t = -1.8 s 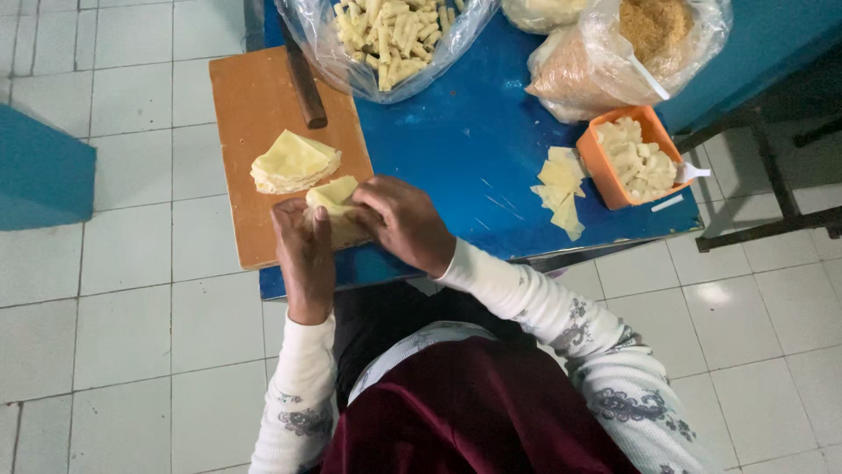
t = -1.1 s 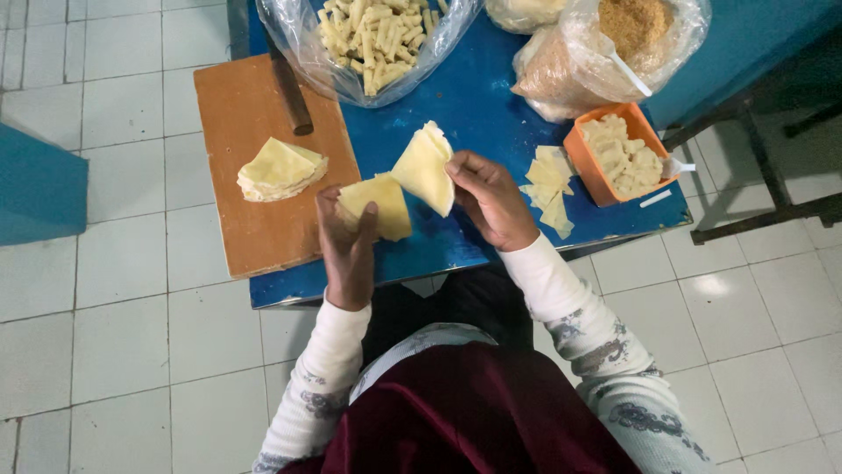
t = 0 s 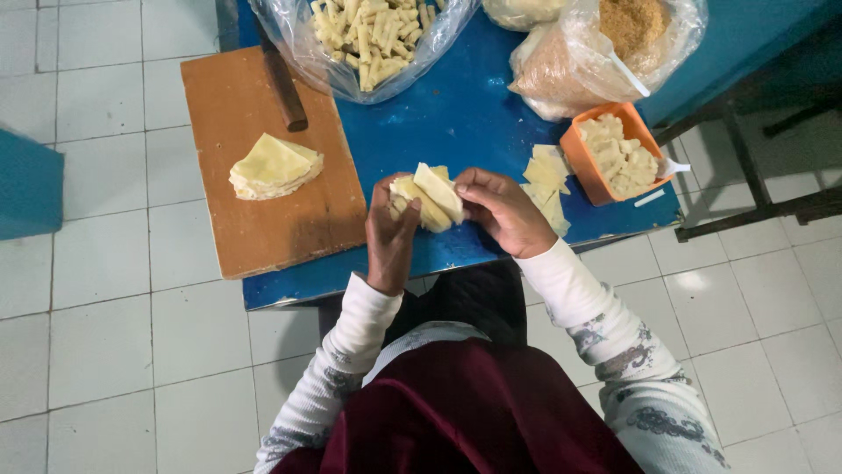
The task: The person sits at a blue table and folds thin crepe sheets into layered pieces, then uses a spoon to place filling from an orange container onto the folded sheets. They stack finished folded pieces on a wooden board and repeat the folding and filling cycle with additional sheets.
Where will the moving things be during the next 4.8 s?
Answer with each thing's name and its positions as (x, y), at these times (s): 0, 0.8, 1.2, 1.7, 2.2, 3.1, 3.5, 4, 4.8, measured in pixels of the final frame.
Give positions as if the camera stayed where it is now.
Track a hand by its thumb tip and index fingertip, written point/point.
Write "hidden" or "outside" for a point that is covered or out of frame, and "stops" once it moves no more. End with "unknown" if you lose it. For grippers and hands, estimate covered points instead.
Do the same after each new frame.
small stack of yellow crepe sheets: (418, 203) (420, 219) (422, 219) (432, 216) (433, 225) (431, 221) (427, 228) (422, 223) (433, 223)
thin yellow crepe sheet: (441, 190) (482, 139) (450, 160) (450, 160) (450, 160) hidden hidden hidden hidden
thin yellow crepe sheet: hidden hidden hidden (429, 198) (481, 161) (454, 166) (454, 166) hidden hidden
thin yellow crepe sheet: hidden hidden hidden hidden hidden (422, 204) (487, 138) (454, 168) (453, 169)
left hand: (419, 199)/(410, 176) (413, 223)/(401, 202) (389, 215)/(407, 194) (434, 215)/(419, 183) (428, 225)/(420, 197) (430, 219)/(418, 192) (420, 224)/(413, 201) (384, 215)/(408, 200) (416, 209)/(415, 183)
right hand: (460, 187)/(457, 194) (492, 147)/(491, 145) (458, 195)/(452, 181) (448, 206)/(447, 206) (491, 149)/(486, 150) (442, 220)/(448, 207) (487, 143)/(486, 141) (463, 196)/(456, 186) (448, 211)/(448, 208)

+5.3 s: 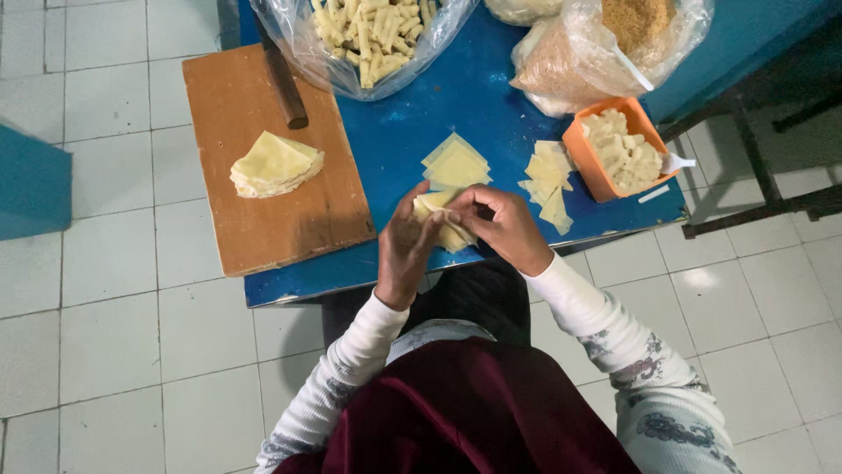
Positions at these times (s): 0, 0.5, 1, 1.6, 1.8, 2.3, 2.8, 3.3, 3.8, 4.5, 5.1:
small stack of yellow crepe sheets: (443, 222) (432, 228) (428, 230) (437, 240) (437, 244) (414, 232) (416, 224) (416, 227) (424, 228) (441, 225) (449, 223)
thin yellow crepe sheet: (438, 204) (496, 160) (459, 175) (458, 176) (458, 176) hidden hidden hidden hidden hidden hidden
thin yellow crepe sheet: hidden hidden hidden (437, 223) (457, 226) (458, 184) (460, 190) (464, 191) (464, 191) hidden hidden
left hand: (441, 217)/(429, 185) (422, 225)/(417, 199) (419, 229)/(414, 202) (438, 238)/(431, 210) (437, 240)/(430, 212) (396, 226)/(399, 204) (385, 217)/(400, 196) (384, 219)/(399, 197) (392, 218)/(408, 197) (413, 211)/(433, 184) (457, 224)/(436, 181)
right hand: (452, 216)/(452, 215) (506, 151)/(502, 150) (472, 207)/(461, 194) (450, 242)/(453, 231) (475, 223)/(474, 221) (476, 204)/(471, 197) (482, 217)/(478, 200) (493, 192)/(499, 185) (493, 193)/(499, 176) (456, 222)/(459, 216) (464, 216)/(460, 221)

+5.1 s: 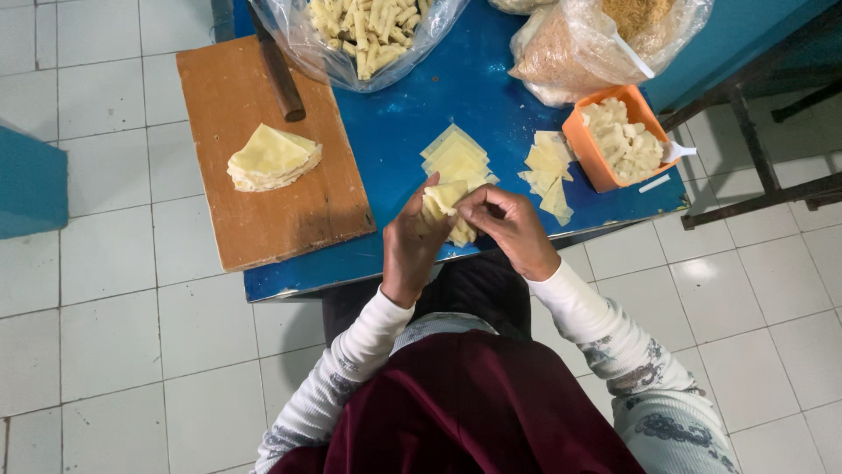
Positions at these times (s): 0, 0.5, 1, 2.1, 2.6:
small stack of yellow crepe sheets: (449, 216) (450, 219) (444, 223) (422, 217) (434, 224)
thin yellow crepe sheet: (447, 195) (449, 200) (475, 195) (464, 188) hidden
left hand: (456, 217)/(435, 174) (458, 226)/(437, 179) (433, 230)/(432, 188) (394, 220)/(403, 188) (419, 220)/(422, 189)
right hand: (464, 209)/(459, 214) (460, 217)/(458, 219) (495, 192)/(488, 196) (455, 228)/(456, 205) (467, 202)/(463, 202)

